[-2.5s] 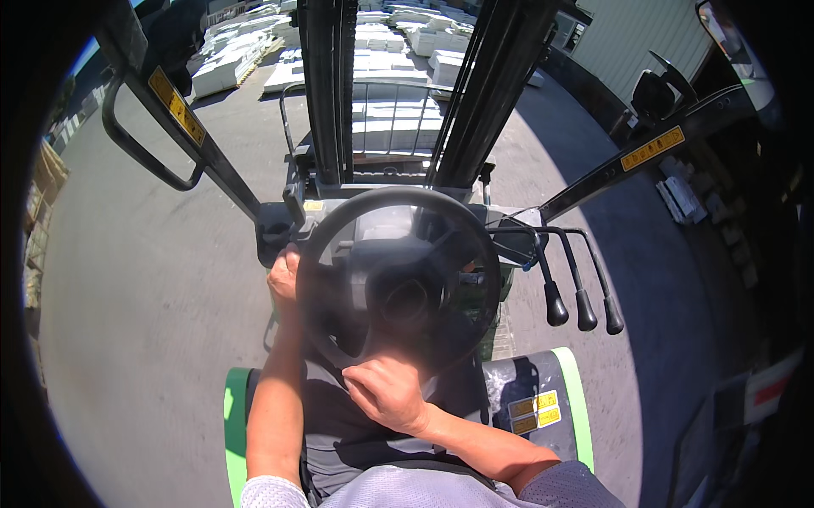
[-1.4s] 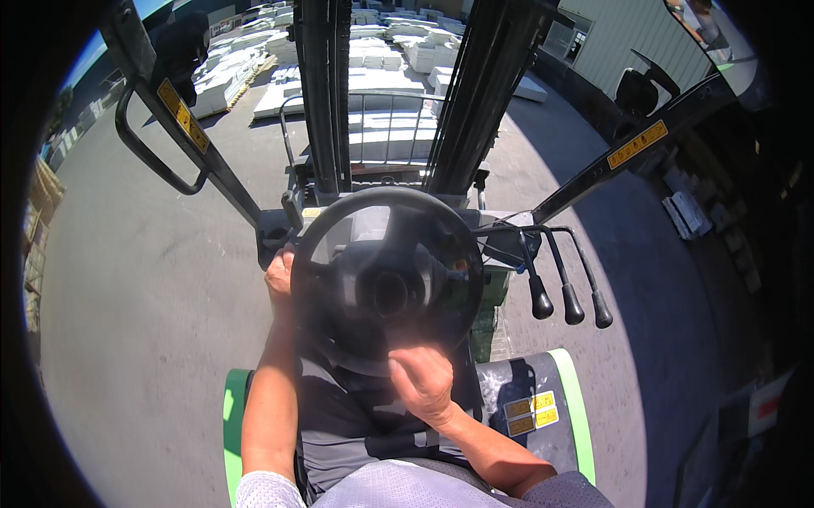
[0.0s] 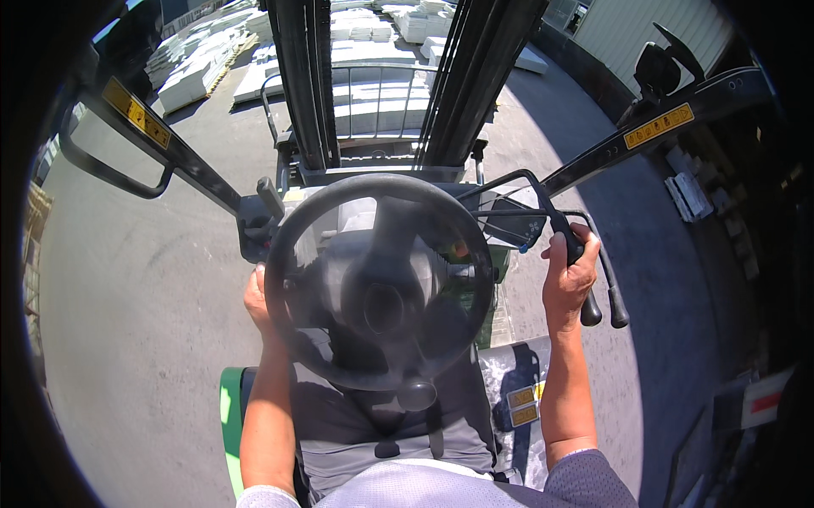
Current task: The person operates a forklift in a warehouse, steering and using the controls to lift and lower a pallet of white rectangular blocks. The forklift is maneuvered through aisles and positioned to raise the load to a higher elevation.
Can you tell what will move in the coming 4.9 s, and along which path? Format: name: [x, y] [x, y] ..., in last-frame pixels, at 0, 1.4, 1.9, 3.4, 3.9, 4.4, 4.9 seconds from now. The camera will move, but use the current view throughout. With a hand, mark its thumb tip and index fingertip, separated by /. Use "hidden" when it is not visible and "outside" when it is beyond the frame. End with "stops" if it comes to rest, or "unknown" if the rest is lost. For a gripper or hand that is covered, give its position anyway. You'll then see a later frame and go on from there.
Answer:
short black-knobbed control lever: [567, 241] [558, 293] [558, 293] [558, 293] [558, 293] [558, 293] [542, 328]
medium black-knobbed control lever: [589, 307] [611, 232] [613, 233] [590, 298] stops
left hand: [260, 267]/[275, 281] [287, 272]/[289, 277] [280, 272]/[290, 275] [301, 275]/[307, 280] [299, 257]/[309, 261] [298, 249]/[310, 252] [292, 256]/[301, 260]
right hand: [559, 234]/[573, 225] [624, 230]/[631, 228] [632, 240]/[639, 237] [462, 372]/[472, 362] [437, 339]/[443, 330] [477, 285]/[484, 274] [535, 293]/[535, 278]

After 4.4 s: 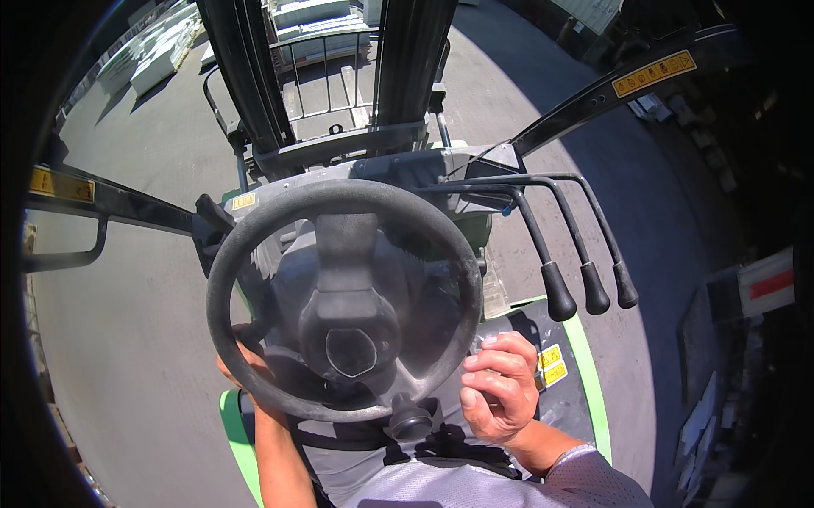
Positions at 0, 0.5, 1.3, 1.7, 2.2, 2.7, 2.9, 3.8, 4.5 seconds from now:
black steering wheel: [345, 302] [345, 302] [345, 302] [345, 302] [345, 302] [351, 329] [348, 324] [358, 304] [364, 300]
short black-knobbed control lever: [558, 293] [545, 335] [560, 297] stops
medium black-knobbed control lever: [594, 290] [594, 290] [594, 290] [610, 200] [597, 293] stops
left hand: [230, 333]/[245, 331] [225, 346]/[239, 343] [218, 342]/[233, 337] [220, 361]/[236, 358] [190, 388]/[211, 394] [189, 433]/[202, 432] [180, 412]/[192, 407] [272, 372]/[271, 370] [293, 327]/[306, 352]
right hand: [457, 388]/[465, 377] [539, 348]/[538, 331] [601, 322]/[607, 307] [625, 215]/[628, 201] [388, 488]/[396, 471] outside [181, 480]/[176, 483] [586, 373]/[580, 363] [495, 500]/[507, 494]

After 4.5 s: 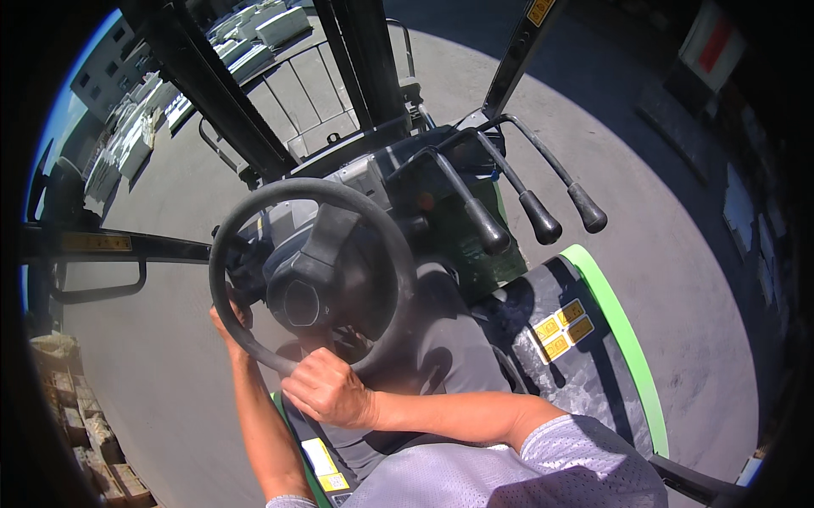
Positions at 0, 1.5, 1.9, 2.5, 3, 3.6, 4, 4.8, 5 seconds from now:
black steering wheel: [313, 278] [320, 301] [309, 302] [311, 298] [306, 304] [311, 318] [306, 300] [299, 299] [299, 298]
left hand: [224, 283]/[237, 301] [184, 369]/[199, 369] [179, 351]/[193, 350] [179, 340]/[188, 337] [166, 354]/[177, 353] [168, 370]/[180, 369] [174, 343]/[183, 339] [161, 333]/[173, 337] [162, 329]/[175, 334]
right hand: [293, 391]/[289, 383] [210, 370]/[216, 362] [140, 346]/[139, 343] [229, 369]/[227, 366] [228, 436]/[220, 435] [205, 453]/[199, 453] [144, 308]/[143, 305] [178, 308]/[177, 302] [182, 308]/[182, 300]

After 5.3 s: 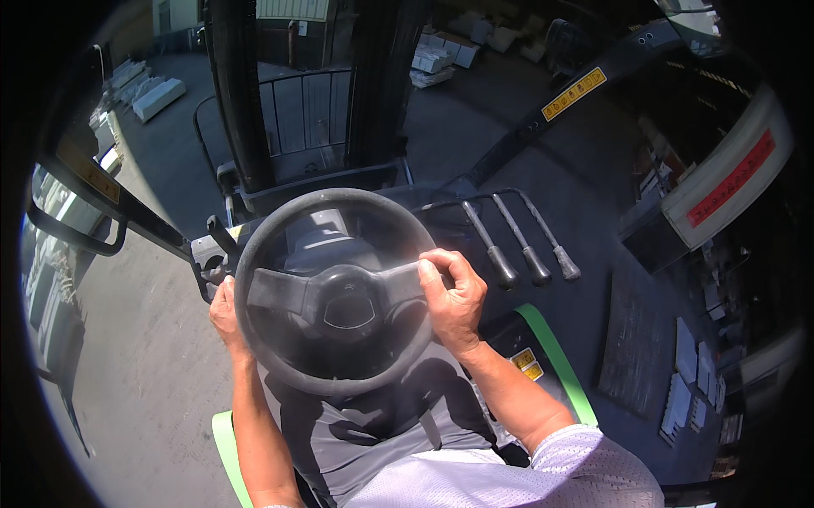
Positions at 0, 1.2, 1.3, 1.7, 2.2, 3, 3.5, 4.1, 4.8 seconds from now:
black steering wheel: [337, 293] [312, 208] [304, 218] [287, 234] [220, 159] [217, 167] [201, 116] [178, 116] [180, 116]
left hand: [227, 282]/[238, 295] [207, 274]/[207, 279] [206, 273]/[208, 279] [198, 267]/[200, 273] [157, 229]/[162, 235] [156, 207]/[163, 217] [145, 174]/[150, 186] [143, 171]/[144, 168] [143, 153]/[149, 161]
right hand: [422, 268]/[426, 262] [348, 227]/[353, 219] [332, 276]/[336, 270] [213, 285]/[215, 279] [183, 120]/[186, 121] [149, 176]/[151, 175] [183, 84]/[185, 84] [155, 97]/[155, 94] [206, 113]/[206, 107]

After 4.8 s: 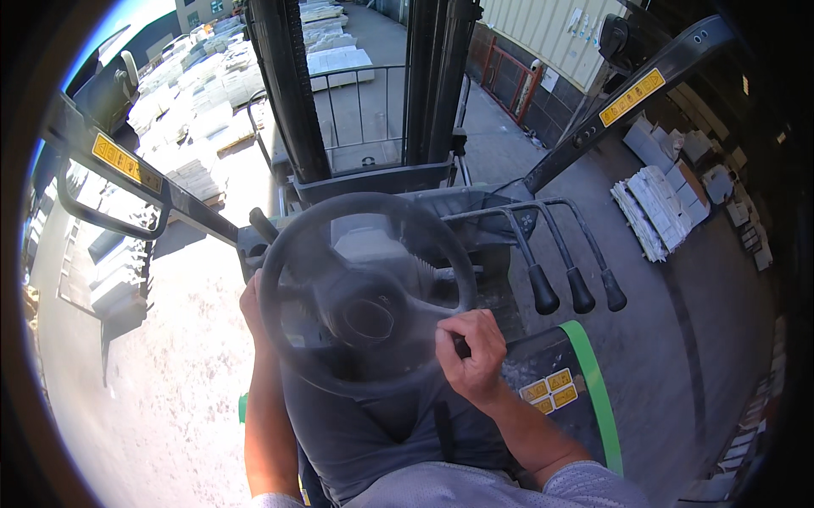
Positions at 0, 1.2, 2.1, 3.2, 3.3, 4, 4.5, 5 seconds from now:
black steering wheel: [366, 296] [350, 233] [345, 203] [344, 165] [344, 164] [331, 91] stops
medium black-knobbed control lever: [580, 291] [580, 291] [580, 291] [580, 291] [580, 291] [448, 97] [443, 110] [484, 148]
left hand: [262, 274]/[276, 286] [269, 206]/[276, 217] [268, 182]/[271, 185] [277, 140]/[281, 154] [277, 137]/[281, 151] [273, 117]/[271, 118] [270, 108]/[271, 114] [279, 106]/[282, 112]
right hand: [440, 330]/[444, 325] [413, 174]/[417, 171] [342, 231]/[344, 223] [342, 169]/[343, 161] [341, 167]/[342, 159] [435, 64]/[441, 60] [421, 70]/[430, 73] [430, 91]/[439, 93]

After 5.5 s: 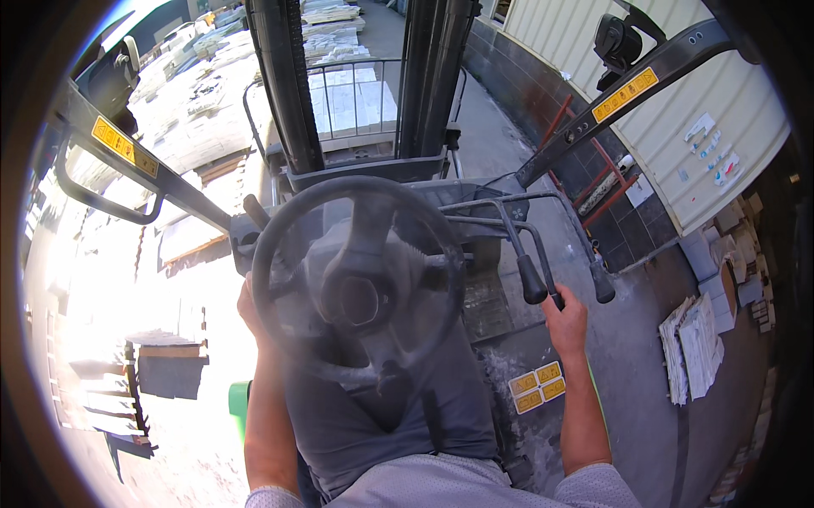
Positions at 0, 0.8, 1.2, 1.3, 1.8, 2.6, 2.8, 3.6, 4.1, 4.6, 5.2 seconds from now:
black steering wheel: [357, 281] [357, 281] [357, 281] [357, 281] [357, 281] [357, 281] [357, 281] [359, 419] [381, 497] outside outside
medium black-knobbed control lever: [558, 302] [555, 298] [552, 297] [553, 298] [551, 298] [535, 273] [533, 252] [607, 439] stops
pallet of white rectangular blocks: [351, 110] [351, 105] [352, 102] [353, 101] [362, 100] [435, 89] [441, 86] [567, 361] [566, 505] hidden hidden
left hand: [252, 275]/[267, 284] [263, 275]/[269, 285] [279, 278]/[266, 276] [278, 278]/[265, 276] [264, 285]/[269, 291] [253, 264]/[244, 251] [258, 255]/[249, 243] [267, 425]/[268, 416] outside outside outside
right hand: [542, 296]/[550, 290] [541, 295]/[549, 287] [539, 293]/[546, 287] [539, 293]/[547, 287] [538, 293]/[545, 287] [532, 266]/[540, 259] [533, 243]/[541, 238] outside outside outside unknown

